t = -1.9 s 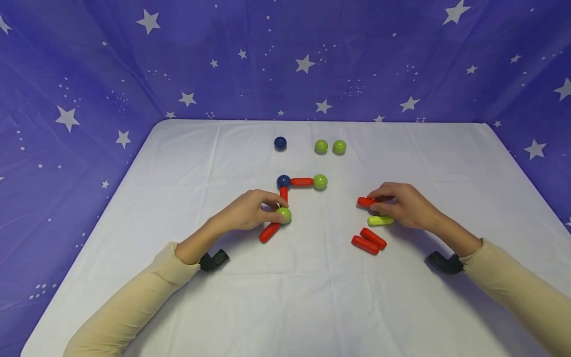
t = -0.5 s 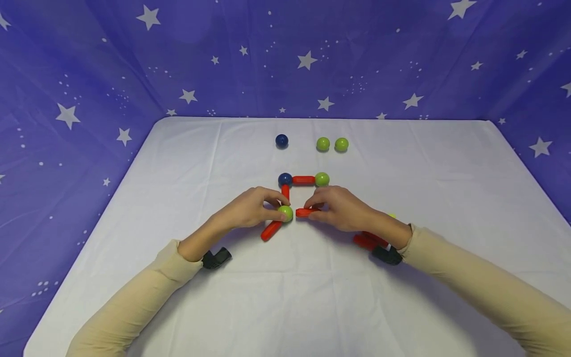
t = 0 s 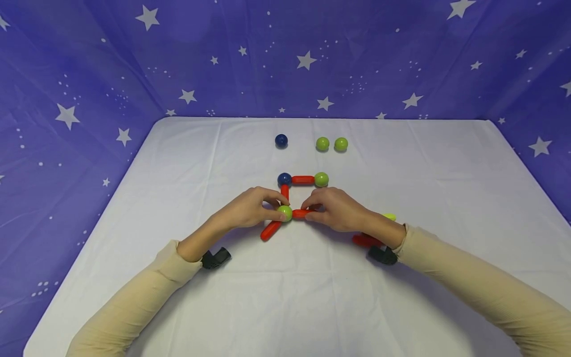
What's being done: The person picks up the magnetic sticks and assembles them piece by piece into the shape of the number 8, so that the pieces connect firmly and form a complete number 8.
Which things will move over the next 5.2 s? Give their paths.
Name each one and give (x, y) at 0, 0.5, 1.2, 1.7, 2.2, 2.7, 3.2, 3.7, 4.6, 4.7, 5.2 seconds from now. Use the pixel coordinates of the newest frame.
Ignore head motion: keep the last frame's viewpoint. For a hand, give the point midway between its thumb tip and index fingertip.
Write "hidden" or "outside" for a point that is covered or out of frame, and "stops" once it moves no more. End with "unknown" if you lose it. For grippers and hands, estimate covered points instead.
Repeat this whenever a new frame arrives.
green magnetic ball: (341, 145) (341, 145) (341, 145) (341, 145) (341, 145) (341, 144) (340, 144) (339, 144) (333, 183) (332, 192) (326, 210)
right hand: (301, 217) (303, 217) (310, 200) (330, 165) (344, 139) (339, 139) (338, 140) (338, 140) (333, 184) (330, 193) (324, 212)

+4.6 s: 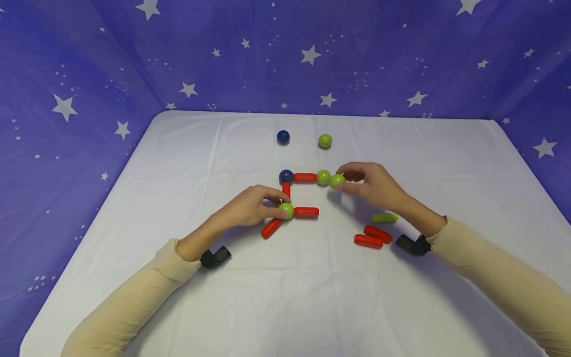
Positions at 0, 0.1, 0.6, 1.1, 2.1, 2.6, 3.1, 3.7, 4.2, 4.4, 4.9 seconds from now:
green magnetic ball: (337, 181) (336, 191) (329, 209) stops
yellow-green magnetic stick: (385, 217) (385, 217) (385, 217) (385, 217) (385, 217) (385, 217) (385, 217) (385, 217) (385, 213) (381, 206) (346, 196)
right hand: (336, 182) (334, 192) (327, 211) (326, 215) (327, 213) (360, 203) (386, 208) (382, 221) (383, 216) (379, 208) (344, 197)

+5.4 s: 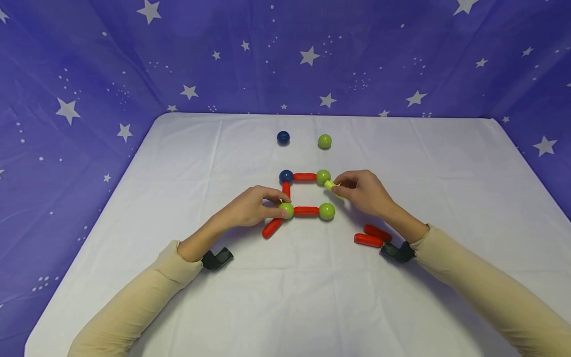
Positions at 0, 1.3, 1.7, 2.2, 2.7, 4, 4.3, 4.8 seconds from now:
yellow-green magnetic stick: (335, 189) (333, 191) (331, 193) (326, 194) stops
right hand: (332, 188) (329, 186) (326, 191) (319, 193) stops

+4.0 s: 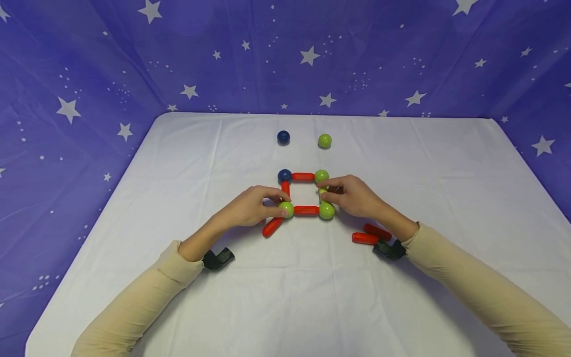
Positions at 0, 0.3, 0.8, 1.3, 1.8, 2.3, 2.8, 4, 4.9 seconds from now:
red magnetic stick: (272, 227) (272, 227) (272, 227) (272, 227) (272, 227) (272, 227) (272, 227) (277, 228) (284, 231)
left hand: (288, 210) (288, 210) (288, 211) (288, 211) (288, 211) (288, 210) (282, 212) (277, 227) (285, 230)
right hand: (318, 193) (318, 193) (318, 193) (318, 194) (324, 210) stops

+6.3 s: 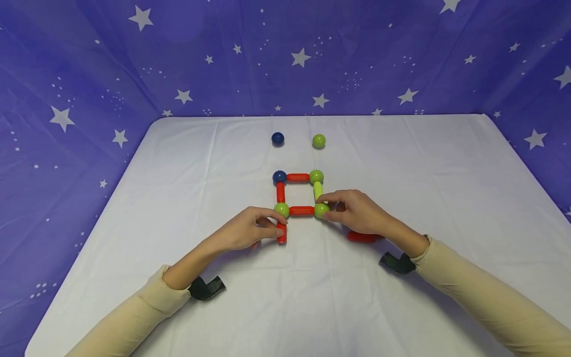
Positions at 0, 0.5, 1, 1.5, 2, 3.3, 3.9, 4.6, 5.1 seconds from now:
blue magnetic ball: (277, 139) (277, 139) (277, 139) (277, 139) (277, 139) (277, 140) (275, 144) (272, 195) (274, 237)
left hand: (283, 231) (282, 231) (273, 210) (271, 148) (277, 130) (278, 139) (275, 141) (272, 197) (276, 243)

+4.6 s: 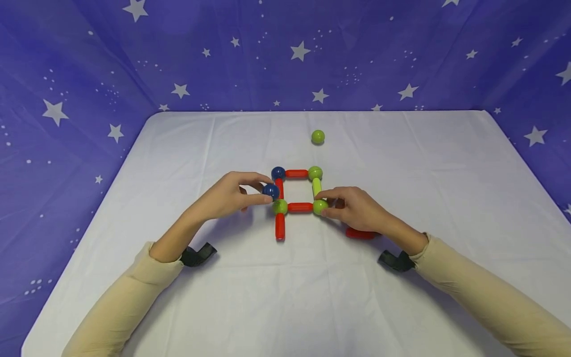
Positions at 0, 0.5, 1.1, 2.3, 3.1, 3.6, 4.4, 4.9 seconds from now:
blue magnetic ball: (270, 192) (273, 235) (279, 252) stops
left hand: (270, 194) (275, 240) (280, 256) (280, 252) stops
right hand: (318, 209) (316, 209) (317, 209) (317, 209) (317, 209) (318, 208) (354, 222) (360, 236)

